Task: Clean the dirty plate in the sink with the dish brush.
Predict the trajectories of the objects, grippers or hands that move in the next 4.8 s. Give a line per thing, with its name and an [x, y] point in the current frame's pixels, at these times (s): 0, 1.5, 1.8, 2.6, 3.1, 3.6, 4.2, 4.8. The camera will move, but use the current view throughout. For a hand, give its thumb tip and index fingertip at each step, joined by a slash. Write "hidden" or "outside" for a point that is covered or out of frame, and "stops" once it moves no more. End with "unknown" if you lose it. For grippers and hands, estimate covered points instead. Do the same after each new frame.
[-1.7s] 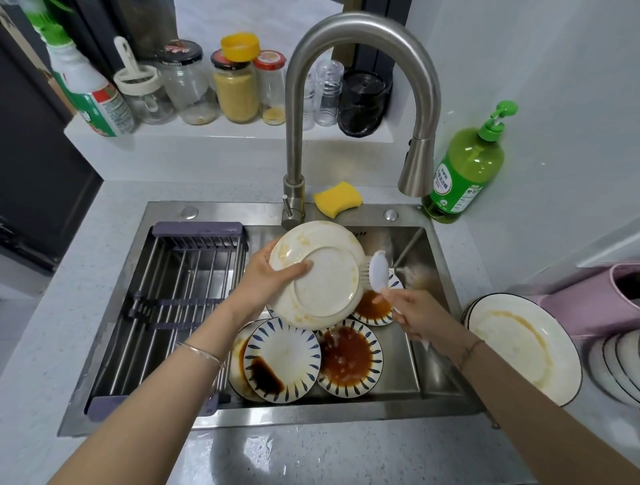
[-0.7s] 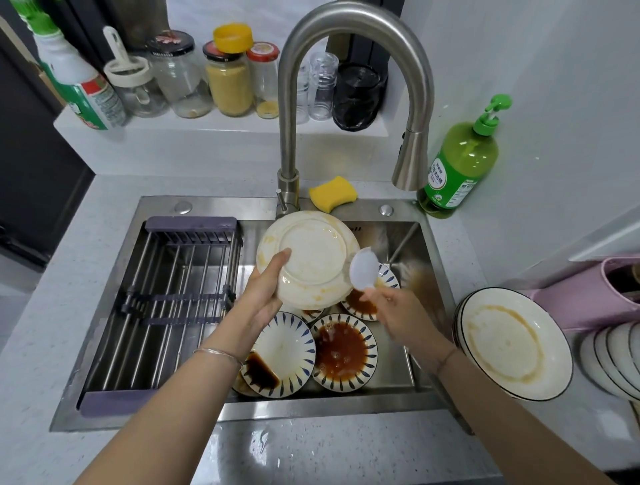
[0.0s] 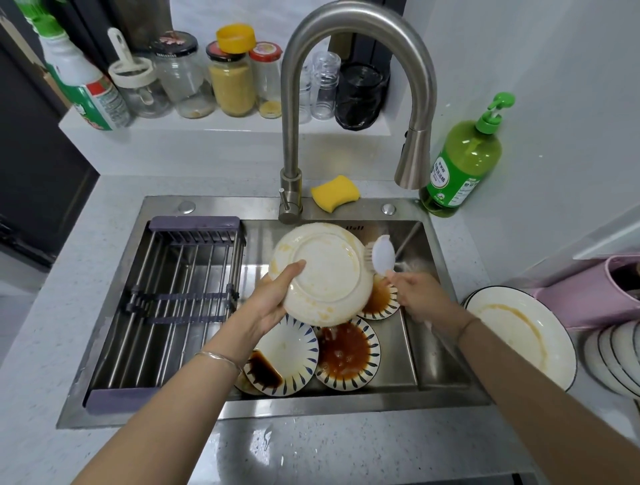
white plate with blue-striped rim: [321, 274] [336, 294] [338, 296] [343, 301] [374, 290] [479, 307] [540, 332] [524, 338]
white long-handled dish brush: [385, 262] [354, 267] [344, 269] [352, 281] [444, 345] [569, 384] [622, 366] [590, 355]
left hand: [305, 265]/[303, 262] [309, 264]/[317, 267] [311, 265]/[319, 267] [318, 269]/[327, 275] [330, 258]/[356, 269] [424, 287]/[444, 295] [498, 273]/[515, 295] [488, 287]/[490, 280]
right hand: [388, 270]/[378, 287] [358, 271]/[375, 287] [348, 272]/[362, 289] [359, 286]/[368, 306] [431, 274]/[411, 300] [555, 278]/[529, 310] [590, 349]/[575, 353] [569, 349]/[560, 352]

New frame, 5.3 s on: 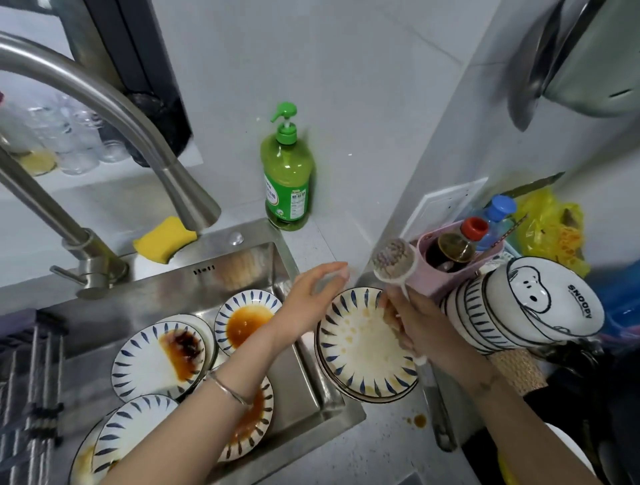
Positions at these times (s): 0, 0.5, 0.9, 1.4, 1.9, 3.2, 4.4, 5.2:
white long-handled dish brush: [405, 295] [302, 217] [278, 195] [293, 187] [288, 189] [280, 276] [259, 321] [259, 327]
blue-striped plate with orange sauce: [249, 322] [249, 322] [249, 322] [249, 322] [249, 322] [249, 322] [248, 324] [230, 325]
left hand: [347, 269]/[349, 262] [274, 152]/[294, 176] [260, 142]/[273, 158] [271, 137]/[285, 148] [264, 134]/[280, 152] [260, 228]/[279, 243] [232, 345]/[235, 348] [204, 325]/[203, 325]
right hand: [388, 286]/[381, 308] [284, 184]/[282, 218] [283, 89]/[283, 90] [280, 102]/[273, 115] [279, 110]/[274, 117] [284, 247]/[277, 248] [254, 309]/[249, 324] [254, 307]/[245, 323]

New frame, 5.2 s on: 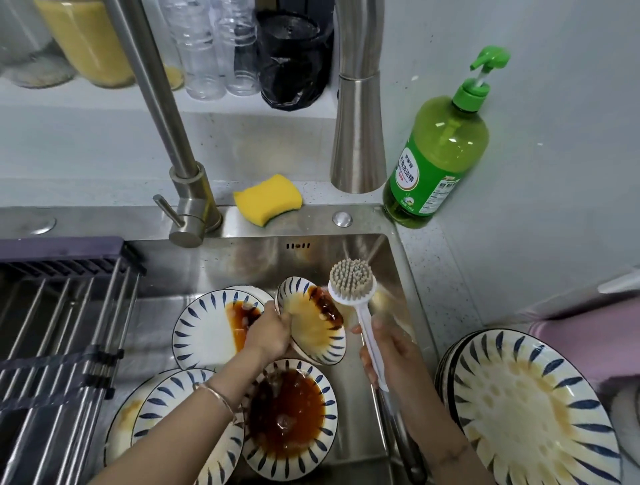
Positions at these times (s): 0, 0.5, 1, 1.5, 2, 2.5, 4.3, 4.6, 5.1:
white long-handled dish brush: [372, 345] [337, 372] [290, 327] [281, 321] [251, 354] [282, 303] [242, 285] [227, 305] [223, 390]
blue-striped plate with orange sauce: [311, 320] [259, 335] [246, 308] [254, 298] [282, 310] [282, 320] [293, 311] [291, 321] [267, 311]
left hand: [284, 311]/[280, 310] [231, 300]/[237, 302] [151, 299]/[187, 285] [154, 289]/[194, 282] [184, 299]/[224, 289] [180, 302]/[223, 297] [185, 303]/[240, 305] [182, 312]/[237, 314] [158, 303]/[206, 319]
right hand: [373, 318]/[349, 332] [327, 344]/[312, 355] [299, 323]/[298, 347] [292, 330]/[316, 350] [265, 351]/[295, 382] [291, 305]/[320, 324] [254, 291]/[274, 319] [242, 309]/[264, 346] [235, 380]/[274, 417]

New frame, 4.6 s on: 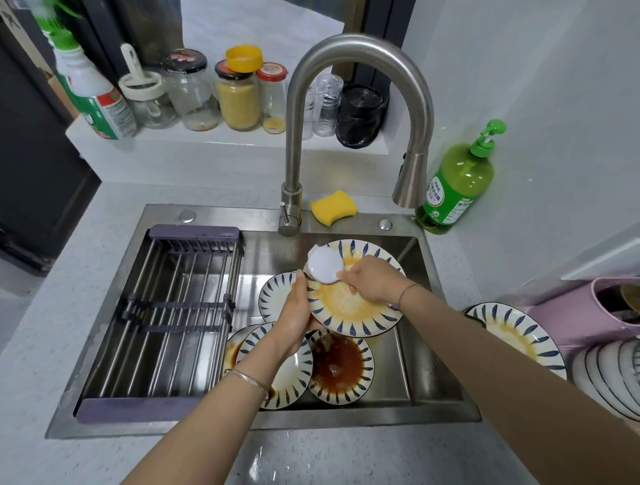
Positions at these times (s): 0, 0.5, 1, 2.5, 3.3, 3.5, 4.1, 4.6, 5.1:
white long-handled dish brush: [330, 267] [333, 308] [334, 307] [363, 305] [320, 256] [320, 248] [358, 259] [408, 297] [403, 321]
blue-striped plate with orange sauce: [353, 288] [340, 280] [343, 279] [336, 285] [357, 271] [354, 267] [346, 299] [336, 289] [340, 285]
left hand: [302, 270]/[327, 277] [291, 264]/[313, 276] [294, 261]/[314, 269] [286, 263]/[309, 267] [300, 261]/[328, 269] [294, 260]/[326, 268] [294, 260]/[316, 276] [283, 257]/[305, 271] [361, 346]/[367, 292]
right hand: [337, 270]/[352, 290] [339, 304]/[361, 324] [343, 308]/[363, 330] [371, 303]/[392, 320] [327, 261]/[339, 284] [322, 256]/[334, 280] [365, 259]/[389, 273] [373, 275]/[381, 291] [367, 280]/[373, 294]

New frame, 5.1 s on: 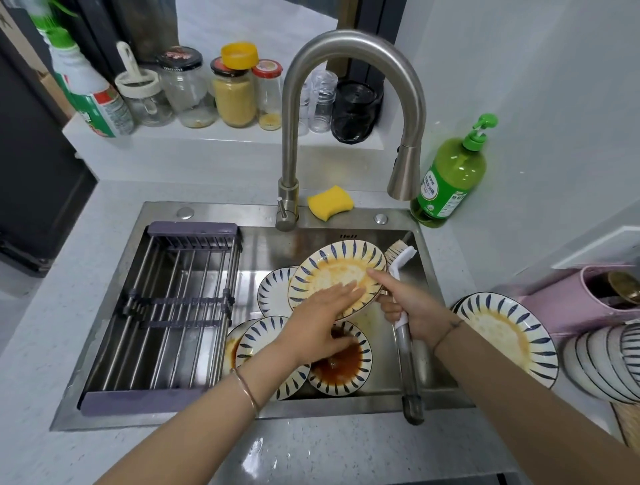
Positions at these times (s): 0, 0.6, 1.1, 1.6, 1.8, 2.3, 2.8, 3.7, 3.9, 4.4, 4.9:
white long-handled dish brush: [399, 310] [406, 295] [373, 276] [330, 269] [352, 250] [331, 270] [384, 279] [388, 284] [386, 310] [390, 297] [408, 254]
blue-striped plate with orange sauce: [337, 277] [329, 287] [327, 288] [327, 291] [327, 289] [327, 295] [324, 287] [323, 279] [318, 267] [321, 267] [340, 276]
left hand: [359, 335]/[364, 283] [331, 293]/[326, 254] [328, 293]/[324, 257] [327, 294]/[327, 259] [329, 294]/[331, 255] [329, 299]/[329, 266] [325, 292]/[323, 249] [323, 278]/[312, 245] [312, 266]/[307, 241] [309, 267]/[310, 257] [327, 279]/[320, 257]
right hand: [364, 271]/[370, 284] [389, 257]/[376, 286] [362, 261]/[355, 274] [337, 273]/[337, 286] [358, 254]/[357, 270] [337, 274]/[341, 289] [386, 275]/[378, 295] [385, 272]/[374, 292] [381, 291]/[369, 311] [358, 268]/[363, 285] [375, 271]/[387, 272]

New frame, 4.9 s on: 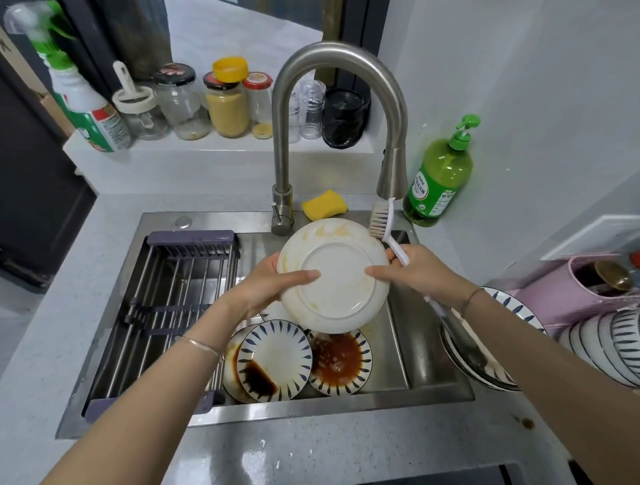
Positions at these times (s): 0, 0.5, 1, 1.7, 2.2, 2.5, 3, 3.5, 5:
white long-handled dish brush: [398, 251] [390, 235] [356, 244] [376, 260] [364, 275] [350, 289] [364, 269] [350, 292] [351, 274]
blue-striped plate with orange sauce: [333, 275] [322, 274] [324, 279] [316, 273] [303, 267] [302, 263] [306, 261] [312, 262] [325, 291]
left hand: [320, 278]/[314, 258] [317, 274]/[313, 252] [324, 279]/[316, 259] [312, 266]/[303, 249] [293, 263]/[291, 257] [292, 262]/[297, 260] [299, 262]/[300, 259] [303, 261]/[305, 259] [295, 265]/[309, 271]
right hand: [366, 268]/[379, 270] [384, 243]/[381, 258] [362, 245]/[358, 263] [377, 256]/[369, 275] [369, 280]/[366, 299] [358, 297]/[356, 317] [368, 278]/[364, 298] [358, 301]/[356, 320] [355, 276]/[364, 297]

